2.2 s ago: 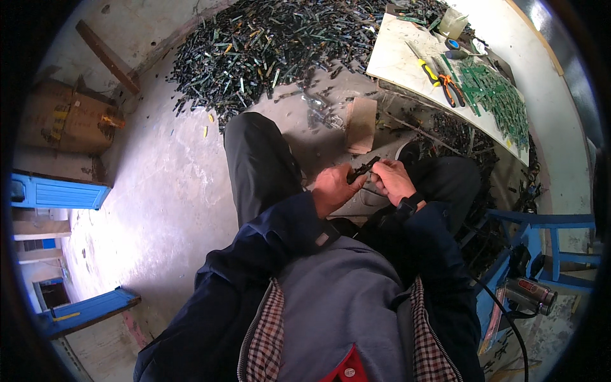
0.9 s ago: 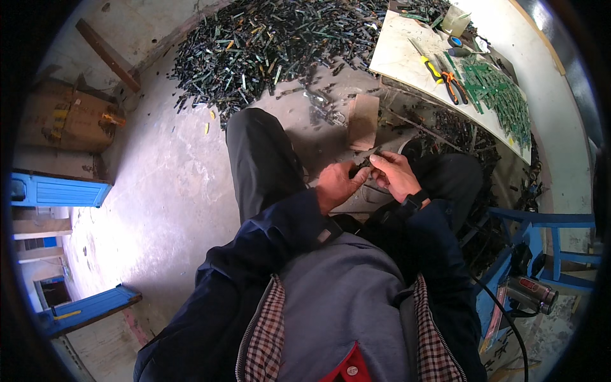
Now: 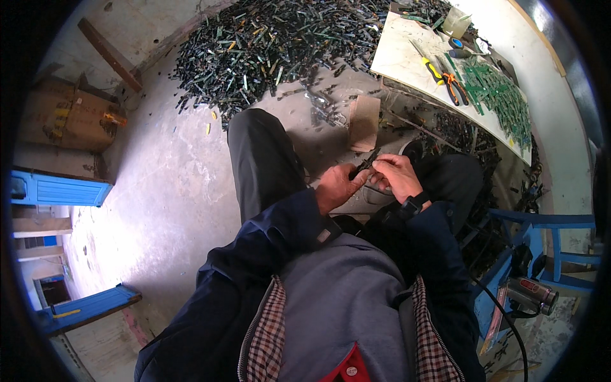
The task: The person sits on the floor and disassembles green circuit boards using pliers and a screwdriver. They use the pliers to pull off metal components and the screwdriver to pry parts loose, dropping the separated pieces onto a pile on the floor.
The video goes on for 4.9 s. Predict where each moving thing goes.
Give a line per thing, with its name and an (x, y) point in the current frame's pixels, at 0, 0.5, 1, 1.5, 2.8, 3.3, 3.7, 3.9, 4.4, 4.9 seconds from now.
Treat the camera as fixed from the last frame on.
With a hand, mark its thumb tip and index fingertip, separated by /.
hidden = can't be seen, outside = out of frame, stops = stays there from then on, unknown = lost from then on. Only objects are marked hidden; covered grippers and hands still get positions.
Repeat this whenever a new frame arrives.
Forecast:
left hand: (369, 174)/(352, 180) (370, 176)/(352, 183) (371, 172)/(358, 182) (367, 168)/(359, 188) (367, 170)/(359, 189) (366, 170)/(359, 190) (364, 167)/(360, 188) (365, 167)/(361, 189) (361, 165)/(363, 186) (356, 161)/(363, 183)

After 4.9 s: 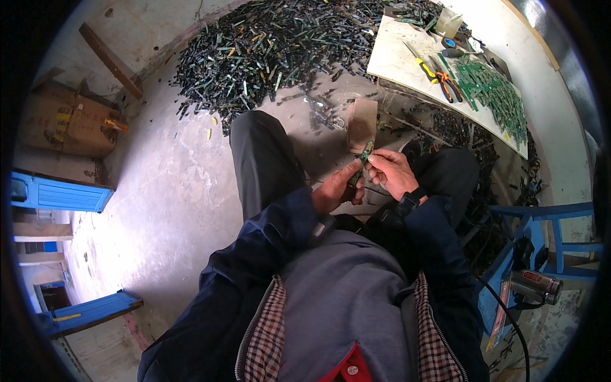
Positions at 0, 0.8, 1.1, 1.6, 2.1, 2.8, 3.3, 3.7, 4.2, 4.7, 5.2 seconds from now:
narrow green and black circuit board: (362, 162) (362, 163) (363, 163) (366, 164) (368, 163) (373, 158) (370, 158) (366, 161) (362, 167) (364, 167) (367, 168)
left hand: (355, 159)/(363, 182) (354, 159)/(359, 185) (355, 158)/(361, 185) (358, 162)/(361, 187) (366, 173)/(360, 184) (366, 176)/(358, 187) (358, 172)/(353, 184) (356, 169)/(354, 180) (353, 170)/(351, 181) (356, 171)/(354, 183) (361, 175)/(360, 181)
right hand: (373, 156)/(366, 156) (374, 154)/(368, 154) (376, 153)/(370, 153) (382, 150)/(375, 150) (384, 154)/(377, 150) (398, 148)/(392, 145) (394, 150)/(387, 147) (390, 157)/(385, 153) (380, 176)/(379, 168) (387, 172)/(385, 167) (387, 174)/(383, 171)

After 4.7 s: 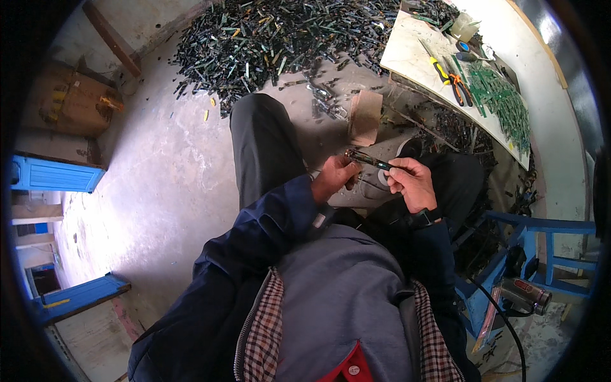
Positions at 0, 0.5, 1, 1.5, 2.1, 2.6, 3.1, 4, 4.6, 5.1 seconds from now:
narrow green and black circuit board: (369, 160) (372, 162) (372, 157) (377, 164) (379, 162) (381, 161) (379, 160) (374, 157) (394, 85) (386, 70)
orange-handled needle-nose pliers: (456, 81) (456, 81) (456, 81) (456, 81) (456, 81) (456, 81) (456, 81) (456, 81) (456, 84) (468, 86)
left hand: (360, 164)/(357, 176) (366, 169)/(364, 175) (359, 171)/(360, 173) (360, 159)/(362, 182) (364, 158)/(369, 183) (363, 161)/(373, 183) (364, 161)/(372, 185) (371, 149)/(380, 167) (387, 79)/(389, 102) (380, 65)/(385, 83)
right hand: (393, 169)/(391, 163) (392, 170)/(388, 167) (392, 169)/(390, 165) (398, 158)/(395, 156) (384, 167)/(378, 161) (385, 162)/(378, 158) (383, 163)/(375, 155) (387, 147)/(376, 155) (451, 95)/(465, 87) (469, 92)/(469, 94)

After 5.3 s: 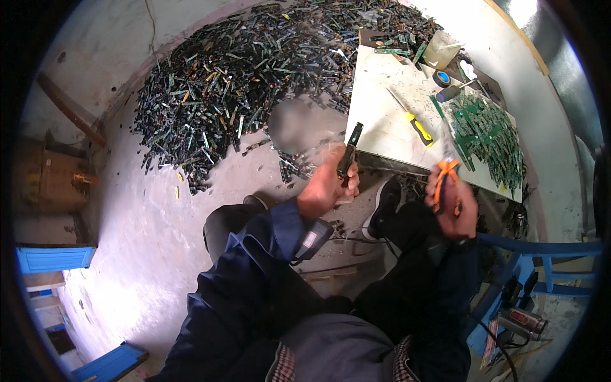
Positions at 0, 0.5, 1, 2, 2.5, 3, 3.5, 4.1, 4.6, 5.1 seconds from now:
narrow green and black circuit board: (349, 153) (349, 158) (359, 159) (364, 161) (364, 160) (353, 176) (373, 158) (350, 171) (370, 164) (362, 168)
orange-handled needle-nose pliers: (448, 170) (369, 219) (365, 214) (372, 210) (382, 206) (383, 210) (378, 209) (369, 214) (392, 199) (383, 203)
left hand: (340, 147)/(350, 170) (351, 169)/(353, 158) (351, 183)/(350, 163) (358, 164)/(355, 192) (354, 164)/(359, 193) (350, 159)/(347, 190) (347, 151)/(358, 185) (340, 162)/(353, 175) (348, 158)/(358, 165) (355, 167)/(350, 196)
right hand: (449, 173)/(435, 171) (374, 239)/(356, 223) (368, 228)/(355, 224) (373, 219)/(360, 225) (374, 217)/(381, 212) (382, 222)/(390, 206) (369, 221)/(366, 221) (359, 231)/(359, 228) (390, 214)/(402, 192) (378, 217)/(385, 202)

